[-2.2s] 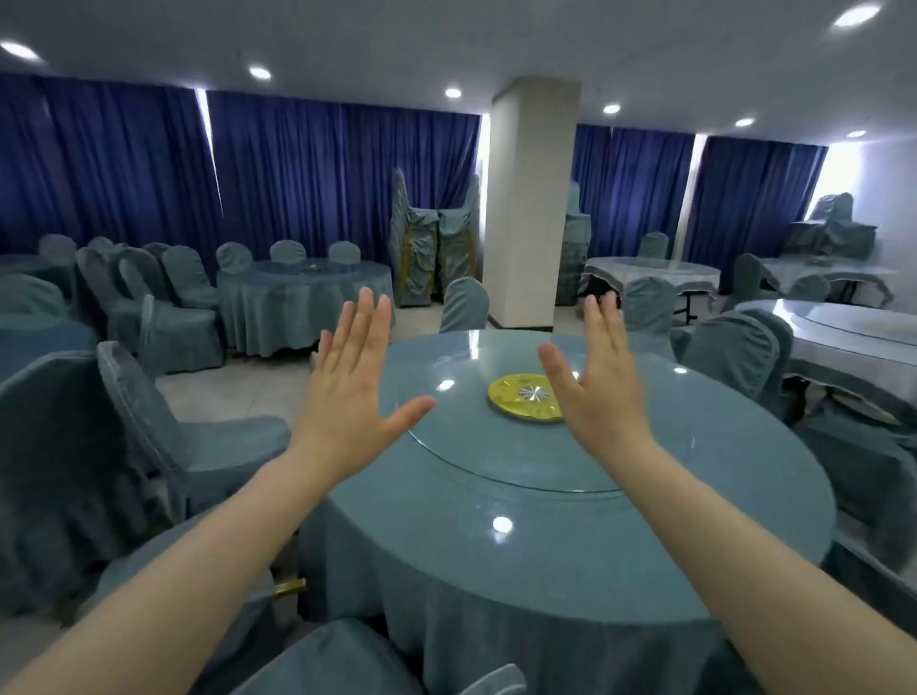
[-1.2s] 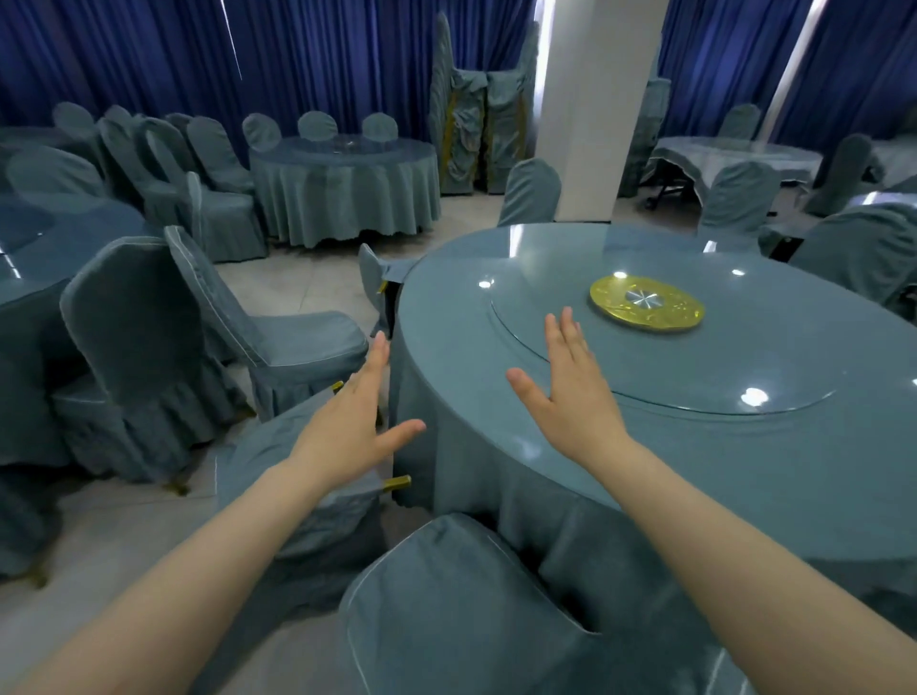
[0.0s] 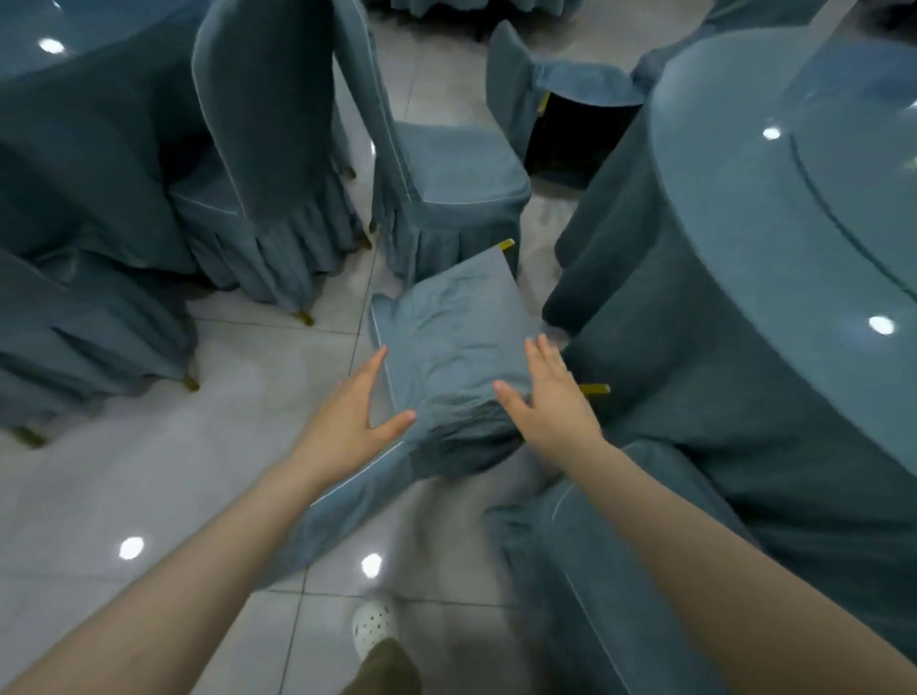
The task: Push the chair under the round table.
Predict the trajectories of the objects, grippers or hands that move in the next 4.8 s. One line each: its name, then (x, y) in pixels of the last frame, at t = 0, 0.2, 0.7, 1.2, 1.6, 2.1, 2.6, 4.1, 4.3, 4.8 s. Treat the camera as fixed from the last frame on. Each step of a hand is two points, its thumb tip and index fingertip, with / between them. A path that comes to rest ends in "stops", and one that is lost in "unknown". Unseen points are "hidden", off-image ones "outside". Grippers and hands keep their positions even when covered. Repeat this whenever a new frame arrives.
blue-covered banquet chair: (437, 380) (437, 380) (437, 380) (437, 380) (417, 401) (400, 382) (399, 340) (497, 260) stops
left hand: (415, 410)/(383, 340) (335, 410)/(306, 356) (250, 476)/(232, 444) (217, 521)/(220, 506) (227, 561)/(229, 547) (208, 540)/(205, 514) (149, 438)/(143, 428) (449, 177)/(458, 157) (442, 167)/(450, 150) (423, 173)/(432, 162)
right hand: (493, 378)/(528, 333) (424, 382)/(457, 340) (331, 439)/(346, 409) (303, 516)/(311, 482) (293, 531)/(287, 523) (276, 496)/(271, 489) (266, 405)/(258, 392) (493, 210)/(518, 202) (505, 211)/(527, 205) (507, 215)/(532, 203)

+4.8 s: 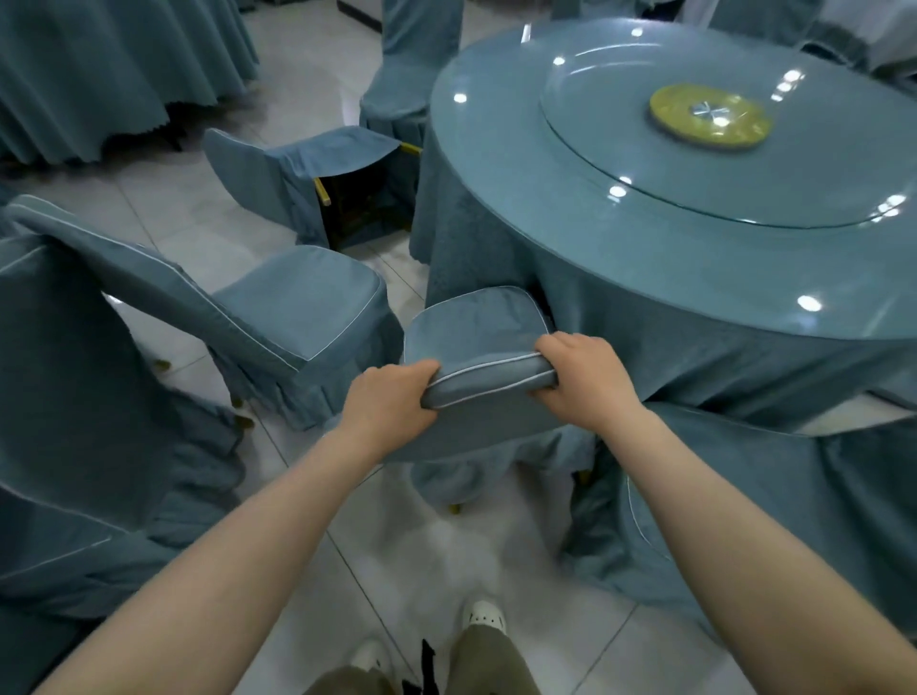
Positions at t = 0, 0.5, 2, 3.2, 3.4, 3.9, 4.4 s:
blue-covered banquet chair: (480, 394) (486, 436) (404, 315) stops
blue-covered banquet chair: (279, 315) (279, 315) (279, 315) (234, 281) (242, 267) (287, 236) (316, 205)
left hand: (425, 405)/(423, 388) (445, 428)/(441, 417) (251, 285)/(248, 228) (92, 206)/(76, 180) (102, 186)/(99, 168) (188, 158)/(189, 143) (240, 113)/(239, 111)
right hand: (532, 389)/(546, 366) (541, 471)/(561, 459) (306, 280)/(329, 262) (140, 276)/(146, 235) (164, 259)/(162, 234) (231, 223)/(235, 210) (275, 143)/(286, 158)

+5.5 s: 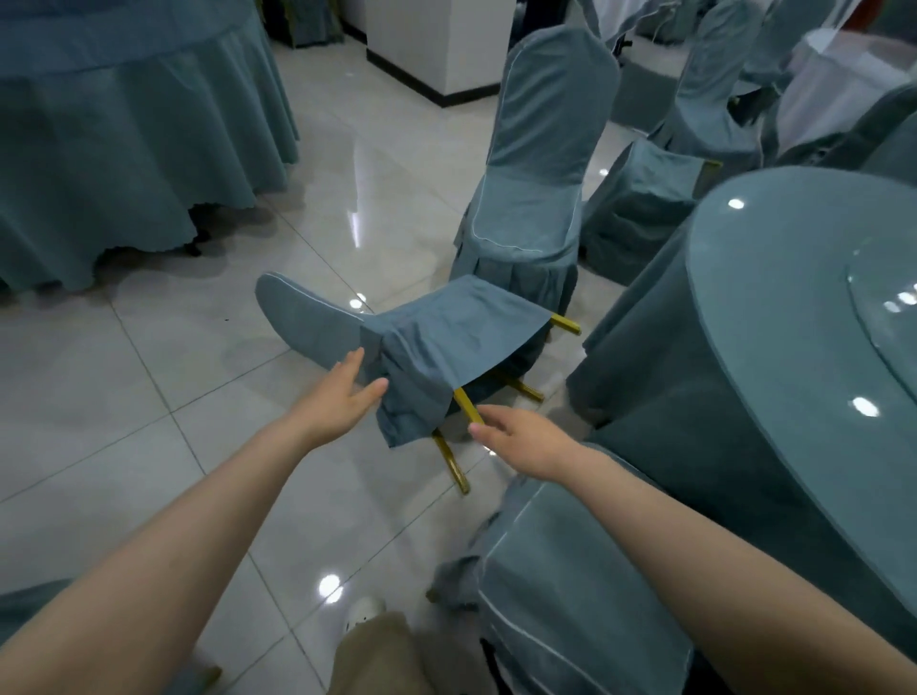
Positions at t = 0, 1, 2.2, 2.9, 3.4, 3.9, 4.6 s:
blue-covered banquet chair: (423, 344) (423, 344) (404, 329) (402, 326) (382, 258) (374, 213) (360, 210)
left hand: (386, 376)/(360, 343) (191, 210)/(175, 191) (202, 238)/(207, 232) (210, 230)/(219, 225) (225, 177)/(239, 166) (277, 123)/(299, 101) (311, 117)/(302, 100)
right hand: (466, 424)/(474, 403) (278, 208)/(298, 214) (268, 262)/(284, 264) (279, 271)/(282, 271) (277, 186)/(282, 185) (296, 128)/(306, 124) (314, 140)/(326, 137)

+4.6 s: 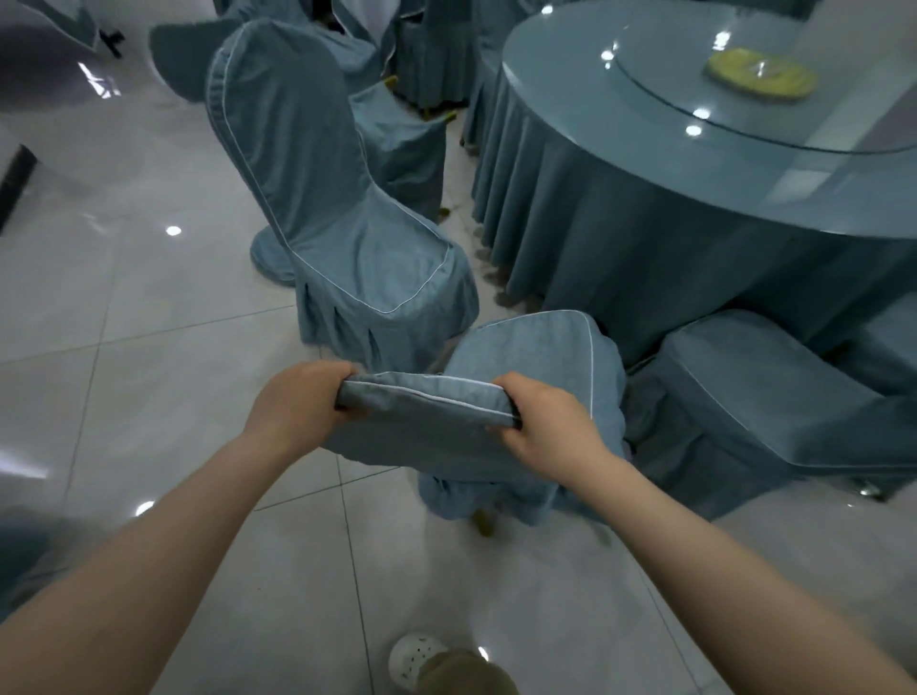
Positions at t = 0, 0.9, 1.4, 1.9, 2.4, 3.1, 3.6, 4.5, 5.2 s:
blue-covered banquet chair: (494, 416) (440, 354) (441, 370) (443, 360) (492, 327) (516, 281) (584, 407) (584, 407) hidden
left hand: (357, 408)/(348, 406) (376, 323)/(352, 304) (422, 358)/(419, 342) (390, 342)/(412, 290) (452, 299)/(472, 248) (480, 260)/(493, 201) (323, 194)/(330, 140) (113, 100)/(111, 70) (104, 70)/(112, 52)
right hand: (492, 419)/(491, 398) (474, 373)/(481, 352) (494, 437)/(504, 414) (447, 381)/(460, 368) (499, 331)/(521, 325) (508, 228)/(516, 238) (346, 159)/(369, 158) (135, 95)/(153, 98) (149, 86)/(170, 93)

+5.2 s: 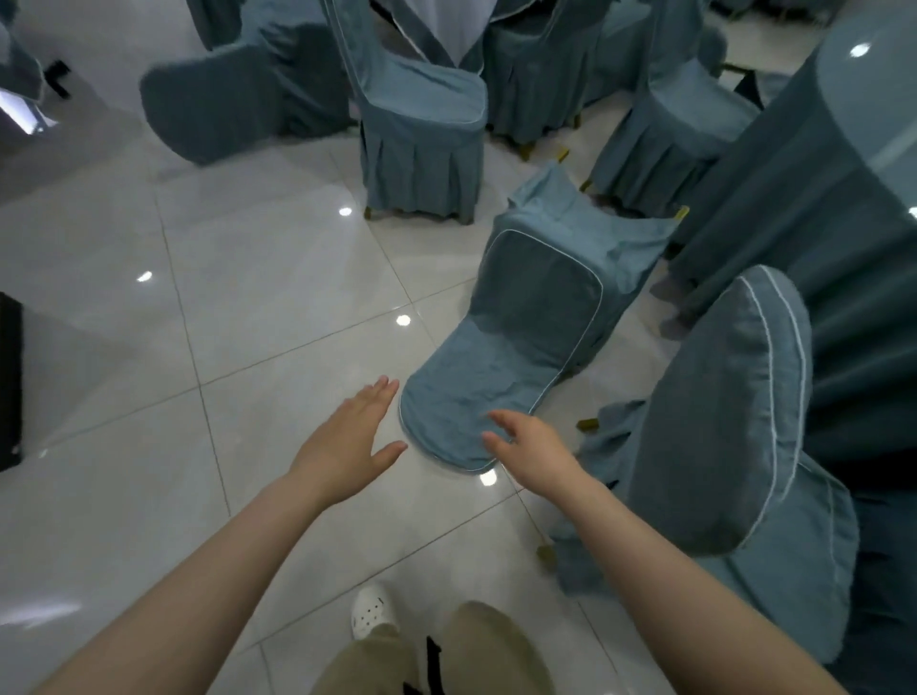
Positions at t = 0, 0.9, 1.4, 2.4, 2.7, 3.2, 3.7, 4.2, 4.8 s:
blue-covered banquet chair: (530, 308) (530, 308) (530, 308) (506, 342) (509, 328) (517, 293) (545, 252) (559, 217) (553, 183)
left hand: (407, 435)/(392, 372) (419, 321)/(414, 307) (414, 377)/(409, 366) (421, 382)/(413, 388) (414, 371)/(408, 376) (425, 324)/(419, 337) (456, 287)/(443, 302) (473, 233)/(459, 251) (518, 170)/(507, 177)
right hand: (483, 432)/(491, 409) (507, 370)/(517, 375) (495, 422)/(508, 430) (496, 437)/(497, 438) (500, 430)/(502, 437) (527, 400)/(532, 407) (501, 381)/(527, 344) (567, 296)/(562, 272) (567, 229)/(559, 219)

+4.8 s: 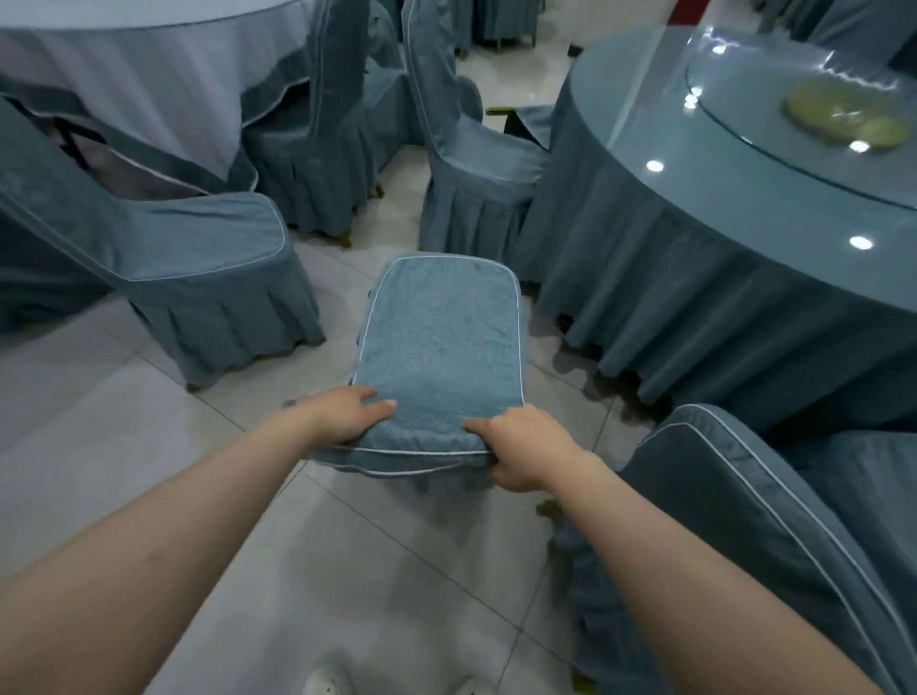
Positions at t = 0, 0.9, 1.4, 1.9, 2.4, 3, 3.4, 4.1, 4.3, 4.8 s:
blue-covered banquet chair: (437, 380) (453, 371) (459, 359) (457, 362) (457, 362) (462, 331) (521, 436) stops
left hand: (393, 396)/(377, 391) (409, 346)/(399, 320) (419, 314)/(423, 294) (393, 312)/(412, 306) (381, 276)/(407, 270) (391, 224)/(414, 210) (391, 193)/(426, 177) (393, 43)/(404, 35) (397, 15)/(408, 7) outside
right hand: (493, 454)/(472, 435) (457, 371)/(473, 354) (477, 339)/(490, 327) (461, 337)/(480, 333) (418, 313)/(448, 319) (400, 212)/(417, 250) (449, 147)/(447, 180) (434, 48)/(440, 84) (432, 25)/(440, 61) (467, 5)/(464, 28)

